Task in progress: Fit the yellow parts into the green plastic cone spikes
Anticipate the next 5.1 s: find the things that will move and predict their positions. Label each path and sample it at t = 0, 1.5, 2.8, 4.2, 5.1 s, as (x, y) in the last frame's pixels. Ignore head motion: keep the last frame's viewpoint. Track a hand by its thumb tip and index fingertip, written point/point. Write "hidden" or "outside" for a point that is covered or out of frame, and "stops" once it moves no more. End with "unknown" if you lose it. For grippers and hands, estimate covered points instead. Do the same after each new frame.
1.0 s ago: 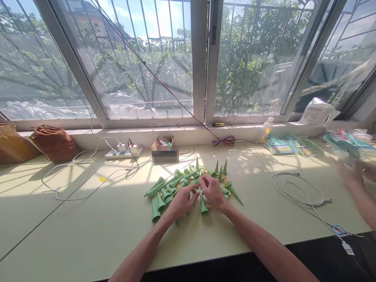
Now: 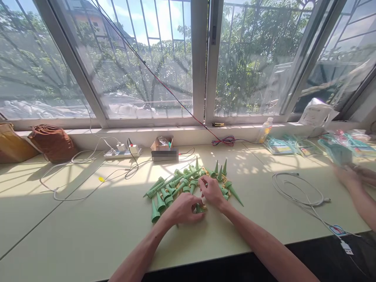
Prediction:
left hand: (202, 215)/(203, 213) (202, 210)/(199, 209) (196, 189)/(192, 198) stops
right hand: (199, 179)/(200, 187) (199, 180)/(200, 187) (199, 185)/(199, 191) (197, 189)/(197, 189) (198, 188)/(198, 190)

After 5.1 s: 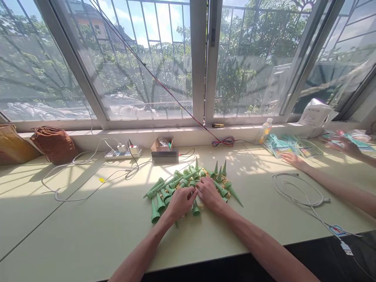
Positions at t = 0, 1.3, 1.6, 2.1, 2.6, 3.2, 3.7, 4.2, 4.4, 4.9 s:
left hand: (197, 190)/(193, 201) (193, 184)/(195, 184) (193, 184)/(193, 189) (192, 184)/(192, 191) (193, 183)/(191, 190) (202, 197)/(194, 207) (202, 201)/(196, 210) (203, 203)/(198, 211) (204, 205)/(199, 211) (204, 208)/(200, 209)
right hand: (198, 189)/(198, 191) (195, 184)/(193, 185) (195, 184)/(193, 185) (196, 183)/(194, 187) (194, 185)/(192, 186) (185, 162)/(186, 167) (198, 158)/(197, 163) (197, 164)/(197, 169) (197, 165)/(196, 171) (204, 172)/(203, 175)

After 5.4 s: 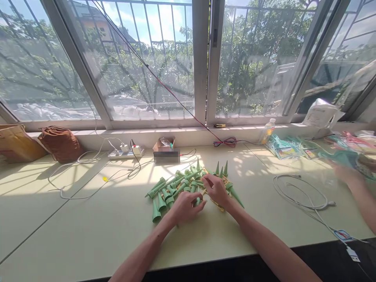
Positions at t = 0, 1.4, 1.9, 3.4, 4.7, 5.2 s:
green plastic cone spike: (197, 201) (188, 176) (189, 177) stops
left hand: (205, 202)/(202, 205) (194, 182)/(188, 173) (195, 183)/(192, 179) (195, 185)/(194, 184) (197, 186)/(197, 183) (197, 185)/(196, 186)

